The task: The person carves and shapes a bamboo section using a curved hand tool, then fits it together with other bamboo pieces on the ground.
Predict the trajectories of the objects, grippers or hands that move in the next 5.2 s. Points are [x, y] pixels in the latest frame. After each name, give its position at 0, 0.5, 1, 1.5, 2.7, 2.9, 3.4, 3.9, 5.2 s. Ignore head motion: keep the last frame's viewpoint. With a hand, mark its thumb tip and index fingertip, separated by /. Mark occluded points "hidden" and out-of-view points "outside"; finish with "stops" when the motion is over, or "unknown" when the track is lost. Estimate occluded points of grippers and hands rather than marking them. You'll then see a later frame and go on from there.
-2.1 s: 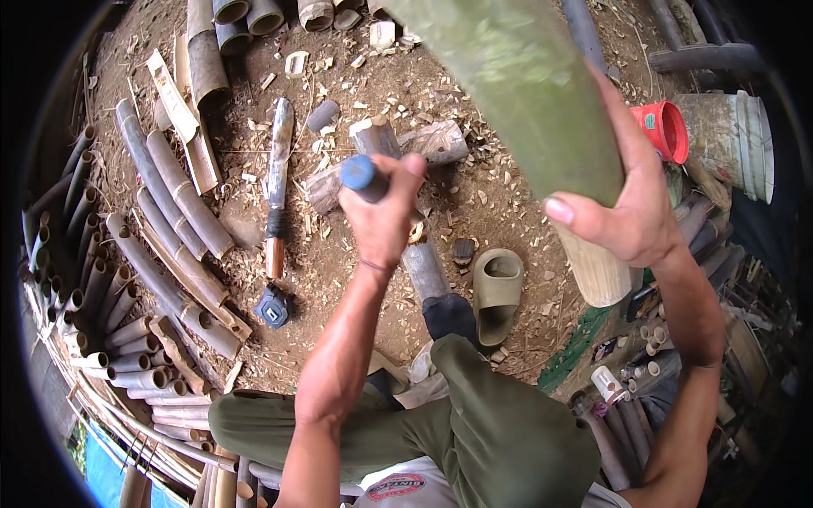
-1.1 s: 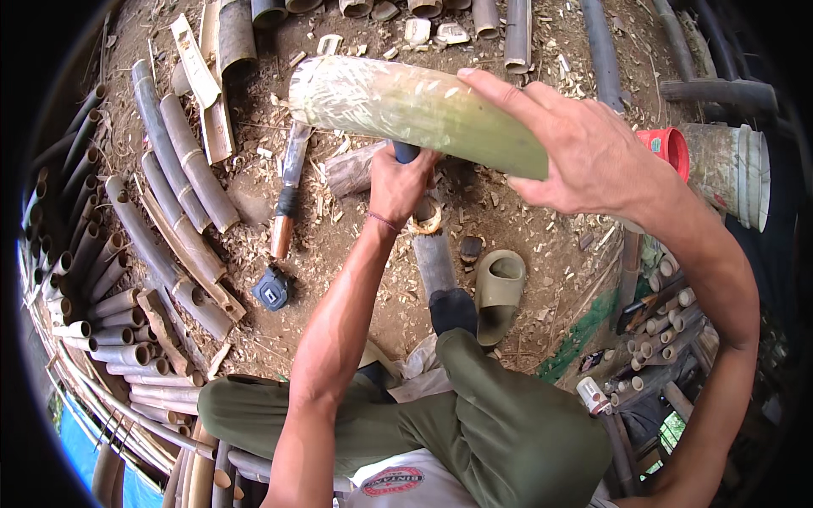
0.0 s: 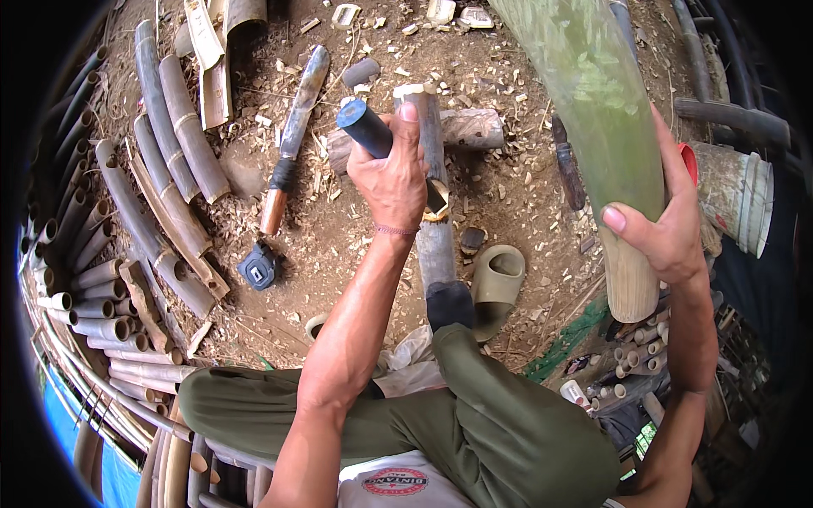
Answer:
green bamboo mallet: [602, 121] [693, 188] [603, 12] [788, 234] [428, 60] [422, 27] [405, 86] [390, 181] [579, 204]
blue-handled chisel: [394, 155] [395, 158] [435, 147] [435, 155] [384, 178] [411, 166] [420, 175] [429, 184] [372, 151]
left hand: [407, 108]/[407, 132] [415, 116]/[409, 136] [463, 118]/[450, 129] [475, 136]/[464, 150] [365, 133]/[375, 159] [382, 131]/[387, 155] [459, 166]/[454, 169] [454, 178]/[450, 175] [393, 120]/[385, 130]
right hand: [610, 210]/[632, 99] [640, 188]/[659, 68] [602, 71]/outside [616, 200]/[636, 37] [533, 137]/[472, 4] [502, 66]/outside [553, 154]/[471, 27] [562, 222]/[521, 96] [565, 259]/[605, 201]

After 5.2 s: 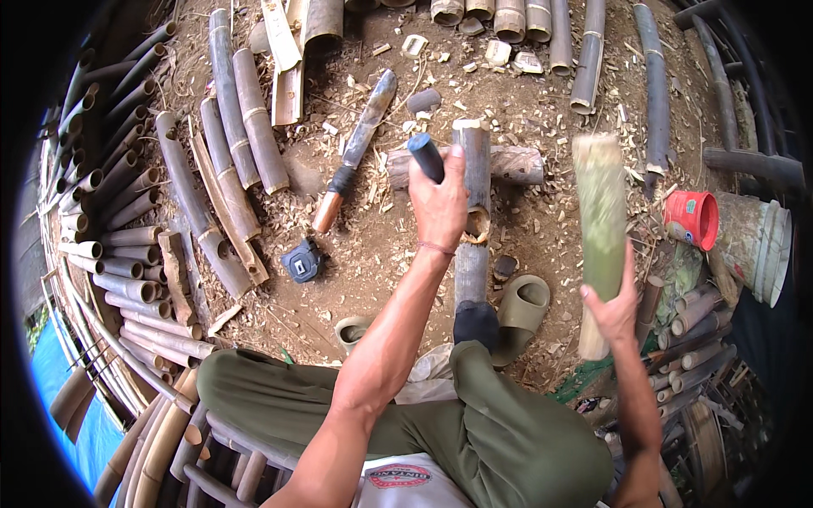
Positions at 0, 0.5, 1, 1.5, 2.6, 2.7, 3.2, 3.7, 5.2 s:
green bamboo mallet: [601, 235] [555, 340] [561, 340] [566, 287] stops
blue-handled chisel: [434, 171] [368, 149] [373, 169] stops
curved knife with dark handle: [614, 223] [614, 223] [614, 223] [630, 184] [532, 160] [519, 142] [519, 155] [514, 215] [498, 241]
left hand: [455, 148]/[446, 156] [378, 151]/[361, 129] [494, 248]/[457, 228] [490, 254]/[451, 240] [482, 223]/[506, 222] [473, 219]/[498, 214] [477, 222]/[499, 221] [499, 255]/[516, 265] [486, 255]/[501, 269]
right hand: [588, 292]/[628, 243] [530, 369]/[563, 357] [535, 369]/[567, 361] [588, 219]/[613, 199] [511, 247]/[513, 240] [502, 240]/[508, 235] [510, 243]/[509, 245] [517, 286]/[516, 270] [501, 297]/[502, 269]

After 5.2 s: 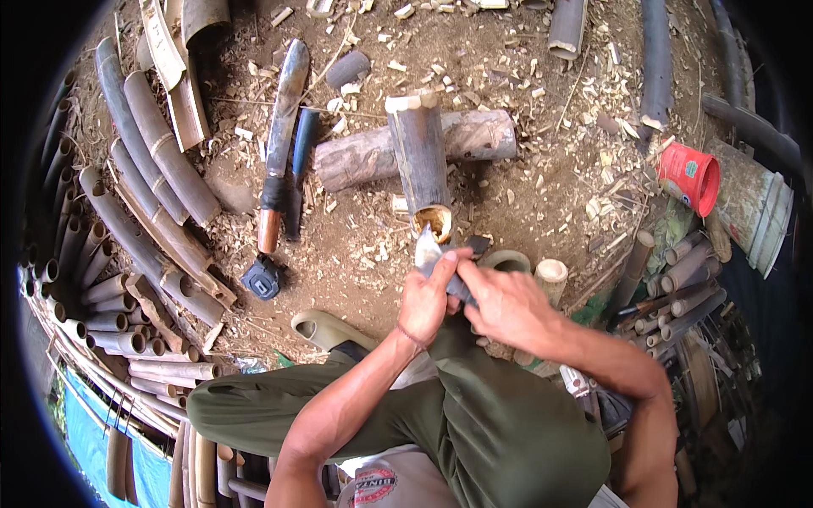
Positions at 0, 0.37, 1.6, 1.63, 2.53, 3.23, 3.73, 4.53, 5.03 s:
curved knife with dark handle: [457, 282] [468, 275] [443, 290] [445, 289] [450, 293] [449, 291] [451, 284] [461, 269] [492, 209]
left hand: [450, 252]/[470, 258] [456, 250]/[479, 264] [436, 253]/[426, 289] [438, 251]/[428, 287] [448, 260]/[463, 265] [442, 252]/[457, 267] [442, 251]/[446, 285] [458, 244]/[449, 277] [428, 221]/[456, 247]
right hand: [471, 301]/[470, 268] [485, 292]/[479, 275] [435, 308]/[434, 277] [438, 307]/[437, 274] [463, 314]/[459, 281] [457, 310]/[455, 275] [453, 304]/[454, 275] [461, 288]/[463, 252] [469, 241]/[475, 230]

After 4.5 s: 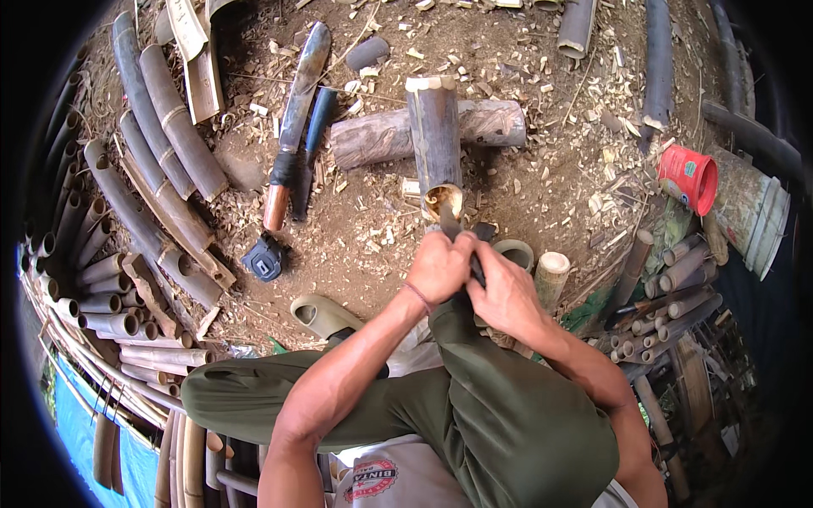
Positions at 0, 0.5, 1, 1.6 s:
curved knife with dark handle: [469, 255] [503, 194] [486, 257] [404, 227]
left hand: [466, 230]/[456, 264] [440, 203]/[467, 230] [467, 331]/[459, 271] [376, 237]/[367, 228]
right hand: [469, 274]/[471, 238] [479, 224]/[485, 215] [474, 250]/[469, 254] [444, 208]/[419, 208]

